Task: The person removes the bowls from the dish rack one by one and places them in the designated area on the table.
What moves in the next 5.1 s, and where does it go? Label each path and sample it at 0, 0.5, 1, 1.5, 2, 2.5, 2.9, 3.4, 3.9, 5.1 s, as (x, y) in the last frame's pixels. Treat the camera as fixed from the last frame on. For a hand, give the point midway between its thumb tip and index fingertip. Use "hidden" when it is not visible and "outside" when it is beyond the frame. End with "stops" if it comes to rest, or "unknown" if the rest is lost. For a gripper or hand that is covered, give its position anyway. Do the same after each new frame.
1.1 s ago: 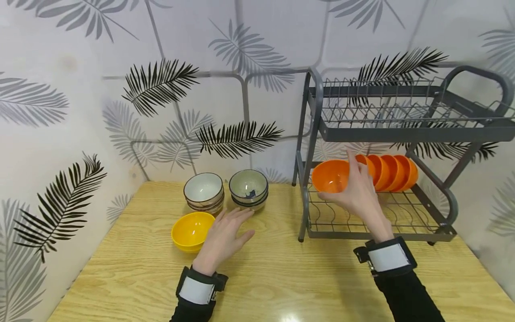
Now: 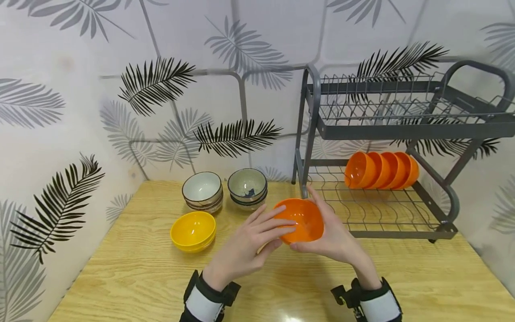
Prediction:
orange bowl: (298, 222) (297, 225) (294, 227) (272, 216) (256, 213) (250, 222) stops
left hand: (288, 230) (292, 241) (287, 244) (272, 232) (262, 229) (258, 234) (257, 236) (254, 239) (253, 240) (261, 230)

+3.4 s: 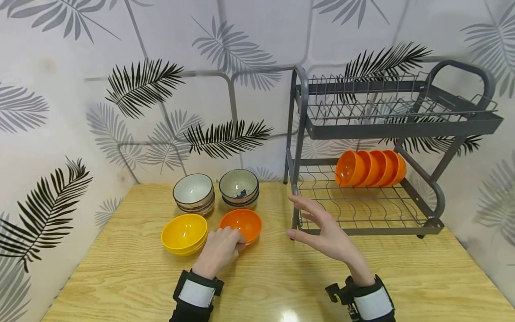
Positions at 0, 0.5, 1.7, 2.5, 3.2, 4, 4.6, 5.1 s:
left hand: (246, 240) (246, 241) (253, 231) stops
right hand: (288, 211) (288, 210) (304, 194) (316, 172) (319, 170) (319, 172) stops

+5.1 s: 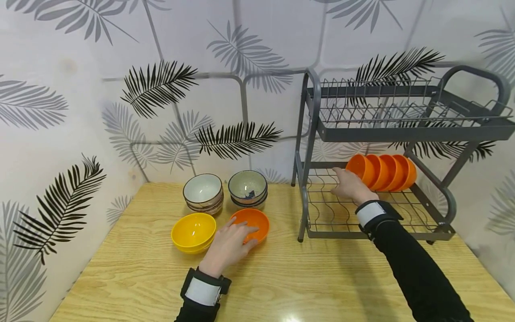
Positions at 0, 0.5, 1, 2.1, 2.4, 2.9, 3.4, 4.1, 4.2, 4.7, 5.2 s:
orange bowl: (360, 171) (359, 170) (358, 170) (348, 164) (344, 169) (331, 191) (303, 226) (298, 233) (297, 233) (292, 231) (278, 223)
right hand: (328, 178) (342, 170) (349, 175) (343, 165) (343, 164) (333, 180) (302, 207) (296, 214) (296, 212) (297, 207) (303, 205)

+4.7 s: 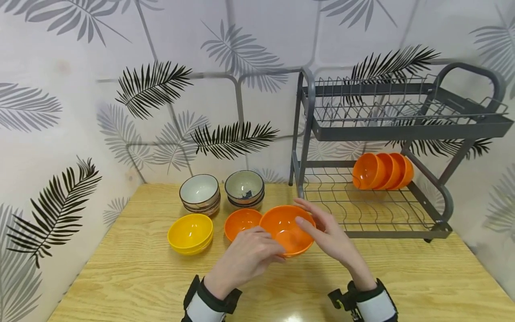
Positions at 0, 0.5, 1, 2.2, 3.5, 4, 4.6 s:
orange bowl: (287, 231) (273, 223) (262, 221) (255, 223) (249, 225) (246, 226) (245, 228)
left hand: (285, 252) (276, 242) (267, 238) (263, 237) (257, 237) stops

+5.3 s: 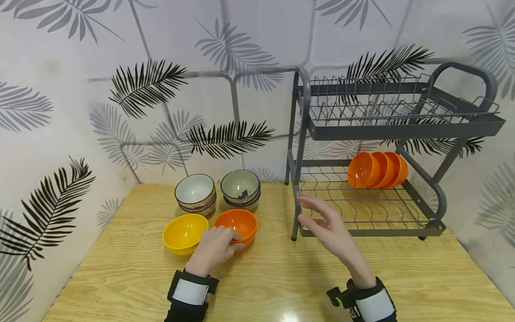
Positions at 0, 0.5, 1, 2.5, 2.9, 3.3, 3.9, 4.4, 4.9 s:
left hand: (247, 238) (247, 237) (253, 230) stops
right hand: (296, 205) (297, 204) (308, 196) (352, 176) (352, 175) (352, 175) (351, 173) (350, 172) (348, 171)

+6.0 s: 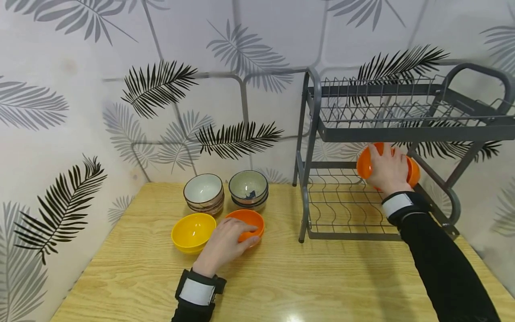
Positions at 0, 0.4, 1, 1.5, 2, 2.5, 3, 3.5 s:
orange bowl: (375, 162) (371, 163) (347, 184) (311, 208) (299, 220) (294, 224) (283, 219) (261, 214)
left hand: (260, 229) (260, 229) (261, 229) (270, 218) (284, 228) (283, 238) (276, 231) (268, 226)
right hand: (361, 162) (358, 162) (339, 182) (305, 205) (294, 214) (293, 218) (296, 214) (298, 210)

